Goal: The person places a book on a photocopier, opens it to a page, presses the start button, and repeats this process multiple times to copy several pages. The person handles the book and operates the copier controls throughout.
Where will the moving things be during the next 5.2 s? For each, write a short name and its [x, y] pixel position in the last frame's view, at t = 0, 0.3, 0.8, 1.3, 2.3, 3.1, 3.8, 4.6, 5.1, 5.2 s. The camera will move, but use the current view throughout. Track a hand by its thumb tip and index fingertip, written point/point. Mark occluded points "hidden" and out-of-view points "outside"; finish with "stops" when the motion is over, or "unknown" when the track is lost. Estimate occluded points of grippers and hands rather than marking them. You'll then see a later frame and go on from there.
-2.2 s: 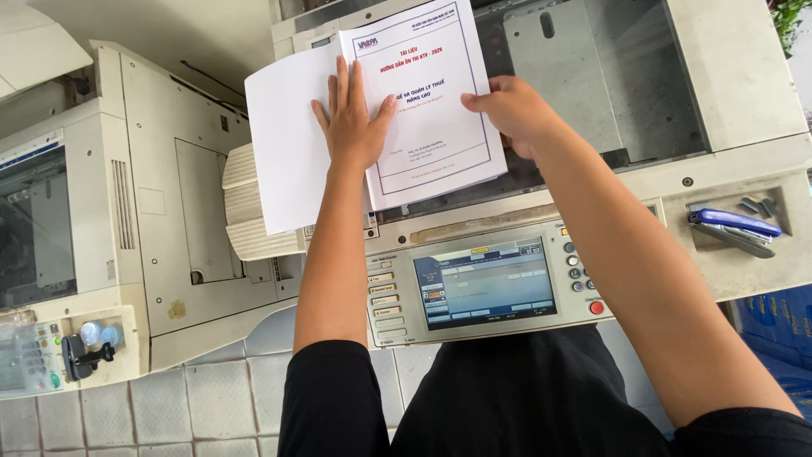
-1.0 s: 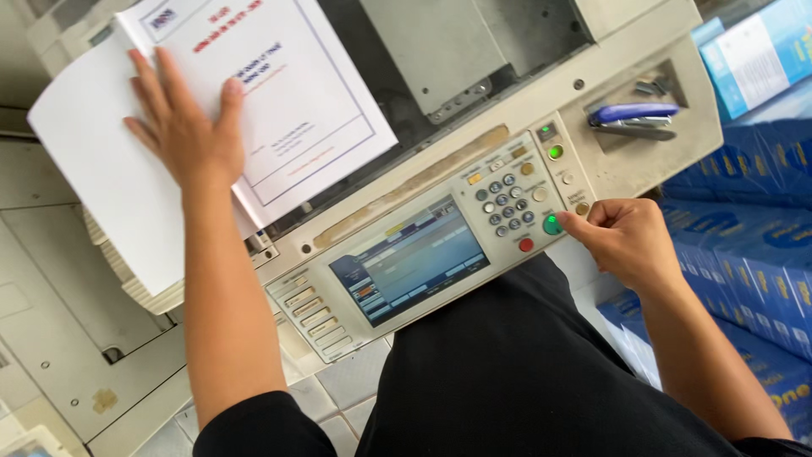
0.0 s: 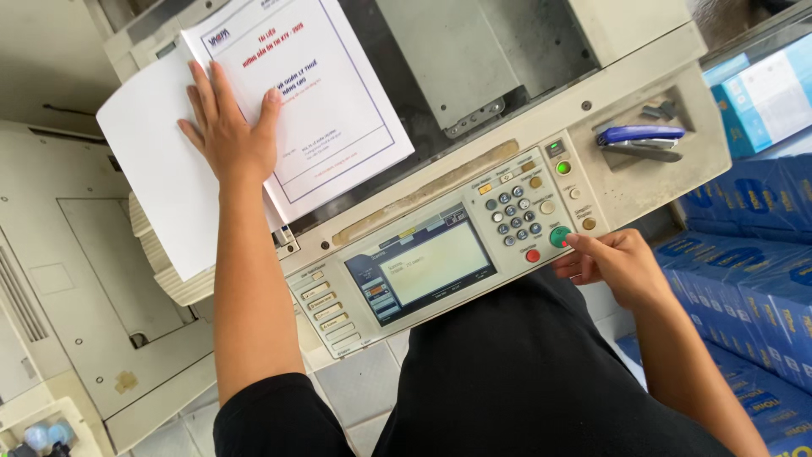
white paperback book: [258, 127] [261, 117] [359, 79] [411, 49] [380, 61] [375, 60] [368, 65] [364, 88] [386, 80] [375, 76]
left hand: [278, 94]/[212, 63] [284, 94]/[217, 61] [394, 45]/[321, 8] [447, 3]/outside [413, 18]/outside [417, 9]/outside [379, 9]/outside [411, 161]/[389, 130] [300, 235]/[291, 214] [246, 232]/[236, 228]
right hand: [576, 236]/[586, 272] [583, 230]/[598, 272] [589, 235]/[605, 274] [599, 228]/[611, 265] [588, 227]/[612, 255] [567, 236]/[566, 260] [578, 228]/[603, 262] [439, 152]/[415, 111] [472, 72]/[419, 54] [469, 39]/[401, 13]

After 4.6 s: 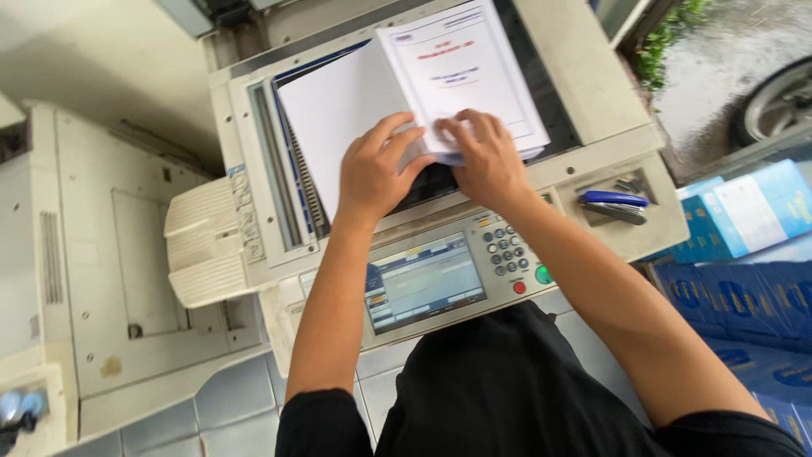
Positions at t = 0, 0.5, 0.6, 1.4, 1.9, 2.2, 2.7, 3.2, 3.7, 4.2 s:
white paperback book: [409, 104] [425, 92] [419, 81] [376, 94] [366, 77] [373, 80] [377, 80] [382, 95] [396, 89] [349, 63]
left hand: [433, 160]/[421, 132] [340, 200]/[339, 178] [306, 179]/[303, 168] [219, 114]/[207, 102] [217, 114]/[206, 120] [215, 117]/[213, 114] [350, 147]/[331, 124] [492, 88]/[493, 56] [296, 121]/[258, 87] [206, 57]/[197, 44]
right hand: [455, 165]/[441, 127] [484, 96]/[449, 75] [482, 69]/[442, 43] [440, 11]/outside [492, 42]/outside [523, 25]/outside [516, 23]/outside [502, 41]/outside [529, 29]/outside [478, 19]/outside

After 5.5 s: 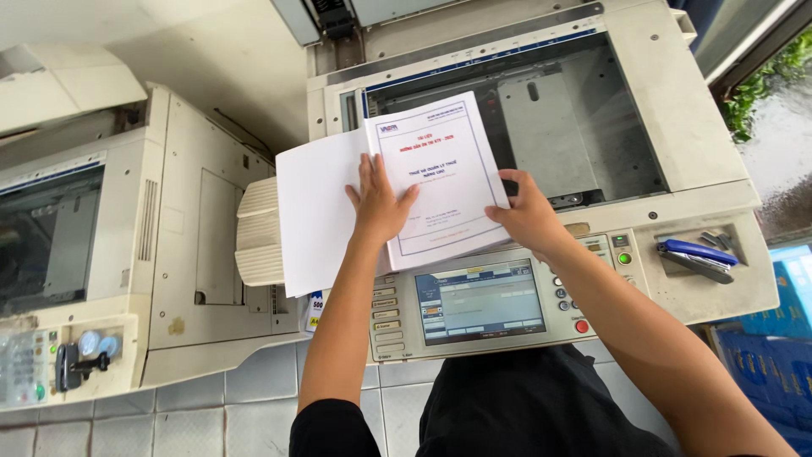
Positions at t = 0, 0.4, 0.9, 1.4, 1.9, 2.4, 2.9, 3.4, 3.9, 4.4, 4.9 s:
white paperback book: [393, 190] [395, 161] [392, 152] [394, 147] [394, 146] [397, 148] [397, 147] [384, 153] [383, 151] [388, 147] [390, 149]
left hand: [417, 188]/[375, 155] [417, 156]/[377, 125] [417, 147]/[375, 118] [418, 147]/[376, 117] [419, 145]/[378, 117] [422, 144]/[380, 115] [423, 145]/[381, 117] [419, 140]/[379, 108] stops
right hand: [488, 210]/[504, 175] [484, 184]/[500, 152] [481, 177]/[496, 145] [480, 175]/[497, 144] [473, 161]/[483, 160] [477, 162]/[491, 155] [497, 158]/[516, 149] [606, 269]/[616, 315] [616, 311]/[612, 350] [609, 300]/[613, 345] [606, 304]/[611, 351]

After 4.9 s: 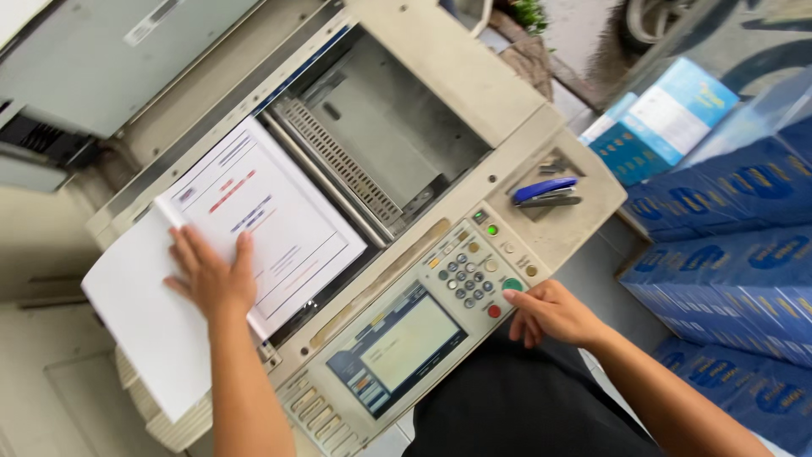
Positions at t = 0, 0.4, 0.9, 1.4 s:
white paperback book: [222, 264] [228, 247] [275, 230] [348, 185]
left hand: [248, 236]/[181, 227] [251, 235]/[182, 227] [300, 199]/[231, 197] [376, 154]/[304, 144]

